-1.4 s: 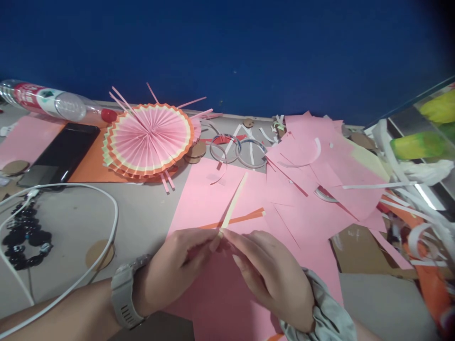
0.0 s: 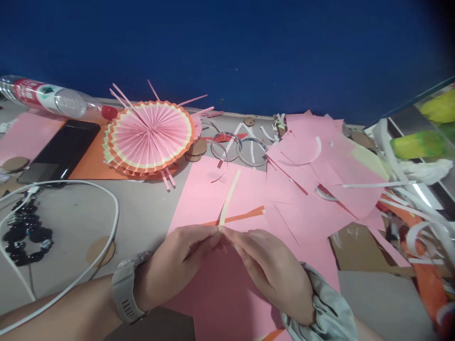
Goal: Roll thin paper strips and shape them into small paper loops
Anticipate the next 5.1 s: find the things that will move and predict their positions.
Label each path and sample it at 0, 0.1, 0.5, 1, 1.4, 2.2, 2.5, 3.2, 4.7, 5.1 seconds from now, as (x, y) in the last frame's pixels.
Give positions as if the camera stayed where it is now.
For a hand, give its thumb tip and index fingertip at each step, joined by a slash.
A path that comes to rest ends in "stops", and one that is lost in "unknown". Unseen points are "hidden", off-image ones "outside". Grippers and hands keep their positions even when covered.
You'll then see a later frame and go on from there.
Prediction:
pale yellow paper strip: (227, 204) (228, 204) (229, 204) (227, 204) (224, 202) (230, 203) (225, 204) (233, 214) (244, 222) (251, 217)
left hand: (232, 232)/(235, 250) (232, 231)/(237, 250) (229, 234)/(233, 250) (229, 233)/(234, 252) (229, 230)/(235, 251) (229, 231)/(237, 247) (229, 231)/(236, 247) (226, 228)/(226, 251) (234, 253)/(232, 267) (231, 232)/(232, 251)
right hand: (254, 244)/(235, 225) (254, 244)/(235, 226) (256, 246)/(236, 225) (256, 250)/(233, 224) (254, 249)/(233, 223) (255, 251)/(235, 225) (253, 250)/(234, 224) (245, 259)/(222, 232) (254, 245)/(245, 245) (252, 242)/(234, 229)

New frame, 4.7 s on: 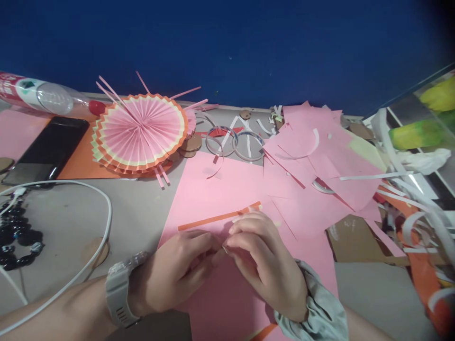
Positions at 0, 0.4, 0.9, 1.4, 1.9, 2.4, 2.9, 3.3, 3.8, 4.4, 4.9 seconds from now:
pale yellow paper strip: (240, 219) (247, 214) (239, 205) (238, 202) (238, 203) (236, 197) (234, 204) (233, 202) stops
left hand: (231, 250)/(228, 264) (226, 229)/(228, 248) (227, 221)/(232, 238) (226, 220)/(230, 237) (225, 223)/(229, 239) (222, 226)/(227, 234) (220, 229)/(223, 238) (216, 228)/(223, 239) (217, 228)/(229, 231) (219, 229)/(227, 234) (219, 230)/(223, 238)
right hand: (250, 242)/(241, 242) (248, 239)/(229, 226) (246, 235)/(228, 216) (249, 237)/(229, 214) (249, 244)/(230, 218) (247, 247)/(227, 219) (246, 246)/(225, 216) stops

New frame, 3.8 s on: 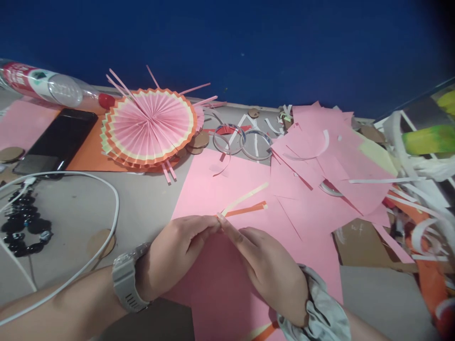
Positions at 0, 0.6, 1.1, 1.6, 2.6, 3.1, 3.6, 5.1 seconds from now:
left hand: (223, 224)/(235, 228) (224, 225)/(232, 230) (224, 226)/(228, 234) (227, 227)/(229, 235) (225, 229)/(229, 242) (230, 224)/(233, 239) (230, 227)/(237, 239) (228, 225)/(238, 235)

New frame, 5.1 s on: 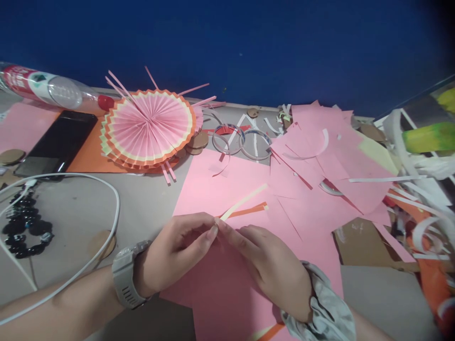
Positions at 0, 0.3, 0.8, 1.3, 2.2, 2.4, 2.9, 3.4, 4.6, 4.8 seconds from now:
left hand: (228, 226)/(237, 235) (228, 234)/(237, 238) (229, 223)/(234, 237) (230, 224)/(234, 234) (233, 219)/(234, 234) (230, 220)/(228, 238) (228, 221)/(225, 238) stops
right hand: (257, 241)/(231, 216) (249, 245)/(235, 211) (240, 247)/(233, 211) (251, 243)/(235, 209) (259, 243)/(234, 208) stops

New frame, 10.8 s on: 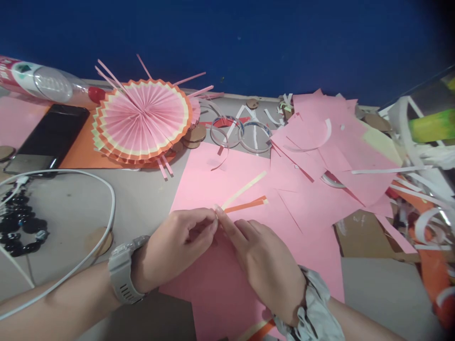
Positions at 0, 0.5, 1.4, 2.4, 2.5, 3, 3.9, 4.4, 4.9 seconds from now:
pale yellow paper strip: (241, 189) (241, 200) (233, 202) (236, 201) (235, 204) (262, 181) outside (304, 280) (241, 228)
white tape backing strip: hidden hidden hidden hidden hidden (200, 182) (297, 143) stops
left hand: (226, 220)/(226, 234) (226, 229)/(233, 239) (226, 239)/(230, 246) (230, 238)/(235, 246) (227, 237)/(236, 244) (176, 181)/(188, 195) unknown
right hand: (255, 238)/(231, 204) (257, 232)/(245, 220) (251, 235)/(244, 234) (254, 231)/(243, 228) (258, 225)/(248, 224) (323, 174)/(329, 198) unknown

